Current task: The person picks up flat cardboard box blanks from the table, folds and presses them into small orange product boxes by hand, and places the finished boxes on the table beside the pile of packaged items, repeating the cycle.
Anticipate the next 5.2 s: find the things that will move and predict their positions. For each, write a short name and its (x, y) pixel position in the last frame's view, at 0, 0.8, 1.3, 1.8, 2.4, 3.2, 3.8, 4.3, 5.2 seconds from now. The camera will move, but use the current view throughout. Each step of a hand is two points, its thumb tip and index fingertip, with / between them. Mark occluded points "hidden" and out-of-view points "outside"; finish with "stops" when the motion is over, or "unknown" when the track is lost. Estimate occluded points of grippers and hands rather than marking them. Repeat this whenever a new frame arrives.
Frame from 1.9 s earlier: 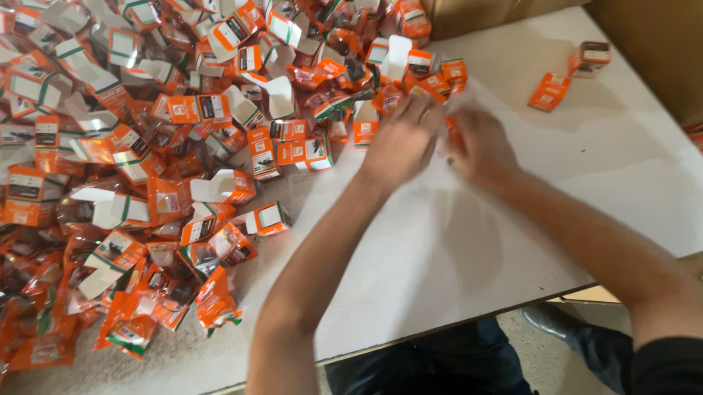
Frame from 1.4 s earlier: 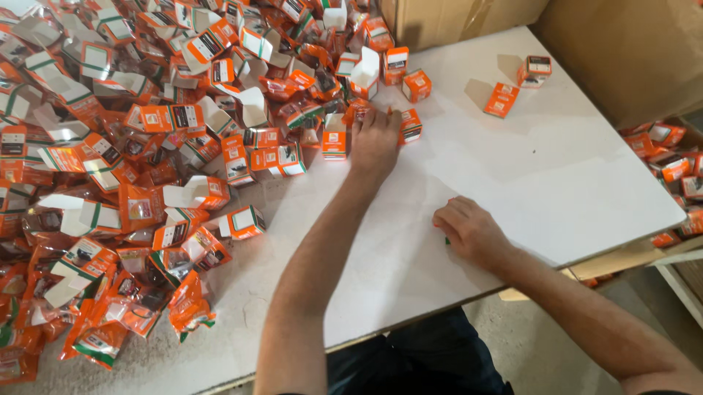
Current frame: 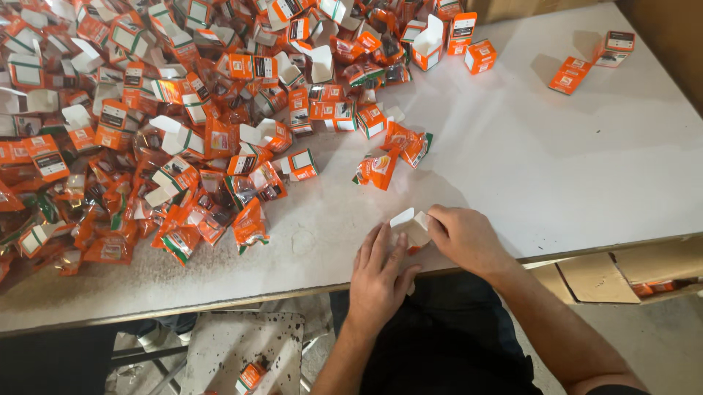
small orange product box: (410, 230) (405, 239) (411, 234) (415, 234) (416, 240) (405, 238) (416, 248) (420, 250) (513, 69)
small orange product box: (298, 166) (298, 166) (298, 166) (298, 166) (298, 166) (298, 166) (298, 166) (298, 166) (370, 221)
orange plastic product packet: hidden (419, 217) (419, 229) (419, 225) (412, 241) hidden hidden hidden hidden
orange plastic product packet: (377, 168) (377, 168) (377, 168) (377, 168) (377, 168) (377, 168) (377, 168) (377, 168) (441, 266)
left hand: (415, 267)/(403, 235) (415, 259)/(407, 225) (416, 259)/(409, 224) (419, 261)/(411, 225) (418, 264)/(410, 238) (413, 259)/(407, 247) (411, 264)/(399, 247) (416, 266)/(416, 263) (371, 241)/(371, 202)
right hand: (428, 218)/(433, 219) (419, 259)/(412, 240) (414, 252)/(418, 230) (418, 253)/(412, 239) (425, 255)/(422, 232) (423, 254)/(413, 233) (421, 267)/(413, 244) (430, 266)/(422, 252) (433, 253)/(414, 243)

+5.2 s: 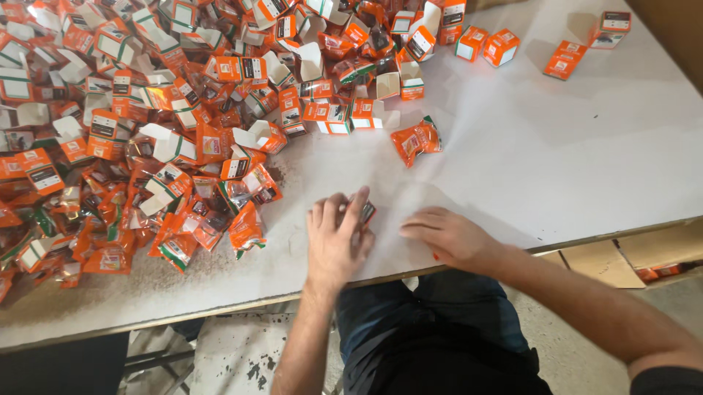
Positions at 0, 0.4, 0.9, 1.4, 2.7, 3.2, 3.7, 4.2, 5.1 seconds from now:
small orange product box: (364, 214) (409, 245) (412, 245) (405, 231) (403, 226) (402, 224) (408, 223) (405, 225) (412, 231)
orange plastic product packet: (437, 256) (450, 238) (443, 237) (453, 239) (403, 233) (403, 230) (410, 228) hidden hidden
left hand: (364, 233)/(361, 194) (414, 258)/(398, 231) (398, 260)/(405, 236) (409, 252)/(394, 221) (408, 250)/(389, 231) (406, 248)/(399, 238) (415, 247)/(408, 227) (411, 247)/(401, 233) (412, 254)/(405, 244)
right hand: (428, 242)/(408, 233) (433, 229)/(430, 214) (423, 230)/(425, 225) (443, 248)/(448, 212) (408, 252)/(405, 226) (410, 248)/(404, 221) (421, 240)/(424, 204) (419, 241)/(411, 225) (417, 251)/(412, 242)

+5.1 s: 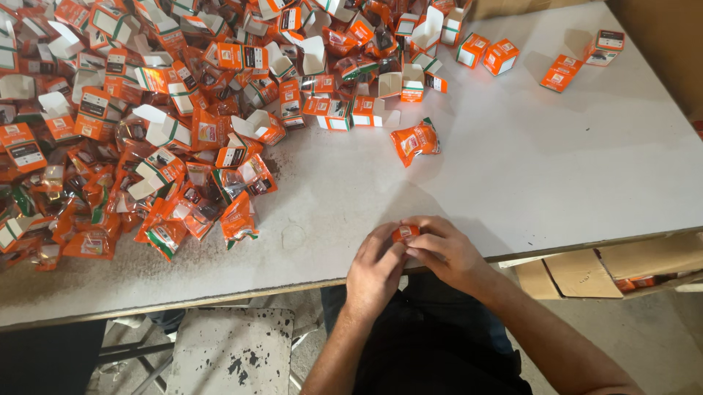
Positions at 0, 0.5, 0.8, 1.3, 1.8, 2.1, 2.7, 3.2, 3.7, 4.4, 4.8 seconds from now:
small orange product box: (405, 233) (531, 58) stops
small orange product box: (366, 111) (366, 111) (379, 118) (389, 216) (406, 233) (406, 229) (402, 226) (398, 228) (397, 226) (406, 223) (401, 232)
orange plastic product packet: (416, 140) (416, 140) (402, 166) (453, 234) (427, 220) (427, 215) (456, 222) (428, 228) (401, 234) (408, 227) hidden
left hand: (407, 254)/(401, 244) (373, 158)/(381, 132) (378, 120)/(386, 92) (401, 234)/(378, 211) (395, 251)/(393, 233) (389, 239)/(383, 236) (410, 246)/(396, 211) (407, 248)/(398, 220) (411, 246)/(394, 216) (403, 245)/(403, 228) (409, 254)/(401, 239)
right hand: (411, 252)/(408, 242) (430, 156)/(435, 127) (401, 173)/(407, 157) (454, 226)/(441, 221) (418, 225)/(421, 212) (418, 221)/(420, 208) (444, 238)/(455, 200) (421, 253)/(398, 229) (407, 230)/(404, 221) (427, 233)/(425, 208) (410, 240)/(405, 228)

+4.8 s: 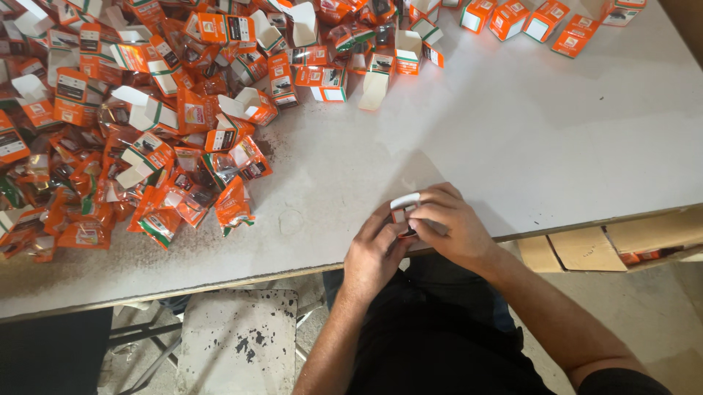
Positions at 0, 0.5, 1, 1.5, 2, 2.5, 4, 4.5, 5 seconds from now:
small orange product box: (405, 217) (406, 224) (412, 211) (487, 82) stops
small orange product box: (378, 77) (378, 77) (378, 77) (378, 77) (404, 107) (397, 211) (402, 206) (404, 204) (408, 203)
orange plastic product packet: (234, 205) (234, 205) (234, 205) (338, 205) (437, 204) hidden (408, 202) (405, 213) (409, 208)
left hand: (415, 239)/(405, 224) (412, 238)/(388, 216) (374, 243)/(387, 223) (349, 191)/(337, 144) (399, 109)/(395, 101) (389, 215)/(381, 216) (412, 230)/(394, 186) (408, 232)/(400, 202) (403, 227)/(406, 212)
right hand: (415, 224)/(410, 212) (412, 234)/(404, 217) (429, 228)/(422, 211) (370, 229)/(362, 182) (442, 207)/(429, 191) (414, 204)/(409, 192) (427, 216)/(426, 211) (407, 222)/(411, 198) (415, 224)/(428, 185)

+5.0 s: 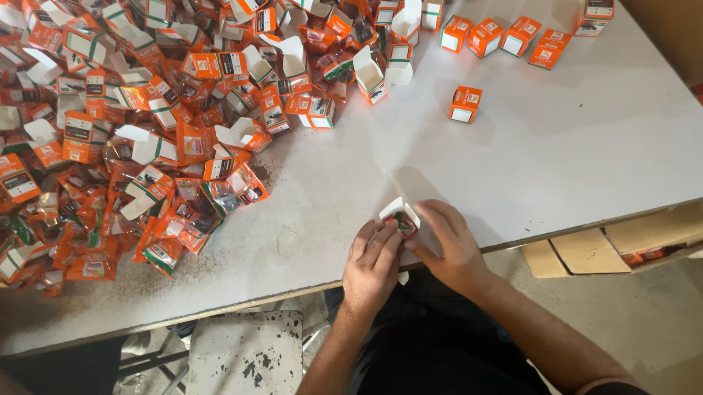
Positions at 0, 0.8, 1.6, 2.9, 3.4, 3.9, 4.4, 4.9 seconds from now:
small orange product box: (400, 221) (401, 225) (423, 185) (448, 117) stops
small orange product box: (246, 135) (246, 135) (246, 135) (380, 228) (384, 220) (383, 214) stops
orange plastic product packet: (237, 189) (237, 189) (237, 189) (445, 237) (424, 220) (425, 205) (389, 209) (386, 223)
left hand: (397, 244)/(399, 230) (395, 239)/(382, 227) (321, 217)/(319, 196) (367, 257)/(380, 237) (364, 247)/(373, 231) (389, 233)/(371, 205) (390, 241)/(376, 201) (389, 237)/(376, 213)
right hand: (408, 240)/(417, 202) (402, 237)/(397, 223) (431, 206)/(415, 192) (423, 228)/(417, 223) (400, 215)/(405, 210) (409, 210)/(416, 187) (388, 245)/(382, 220) (394, 218)/(384, 206)

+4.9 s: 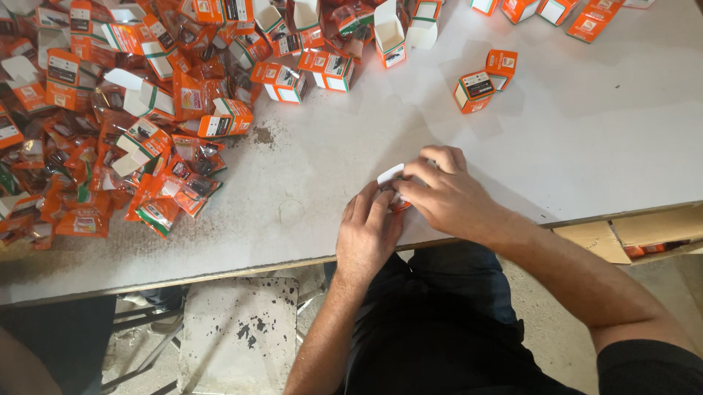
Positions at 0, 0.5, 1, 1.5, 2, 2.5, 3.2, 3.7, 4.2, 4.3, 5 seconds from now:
small orange product box: (393, 190) (399, 184) (400, 193) (399, 197) (400, 199) (410, 203) (436, 57) stops
small orange product box: (330, 69) (330, 69) (330, 69) (330, 69) (330, 69) (330, 69) (317, 105) (309, 128) (288, 185) (299, 186) (414, 217)
orange plastic product packet: (354, 20) (354, 20) (354, 20) (354, 20) (354, 20) (354, 20) (357, 18) (374, 65) (390, 106) (401, 100) (443, 207)
orange plastic product packet: hidden hidden hidden hidden hidden hidden hidden (374, 85) (369, 125) stops
left hand: (399, 215)/(388, 190) (394, 214)/(394, 192) (404, 216)/(394, 206) (400, 219)/(391, 207) (406, 218)/(391, 201) (403, 224)/(401, 206) (379, 48)/outside (377, 133)/(386, 98) (311, 195)/(290, 164) (314, 206)/(295, 164) (402, 235)/(417, 204)
right hand: (407, 196)/(398, 183) (404, 196)/(402, 185) (408, 205)/(405, 184) (408, 200)/(395, 184) (407, 215)/(397, 199) (418, 220)/(409, 203) (435, 157)/(429, 134) (391, 132)/(385, 107) (367, 103)/(384, 90) (380, 108)/(400, 95) (423, 202)/(427, 177)

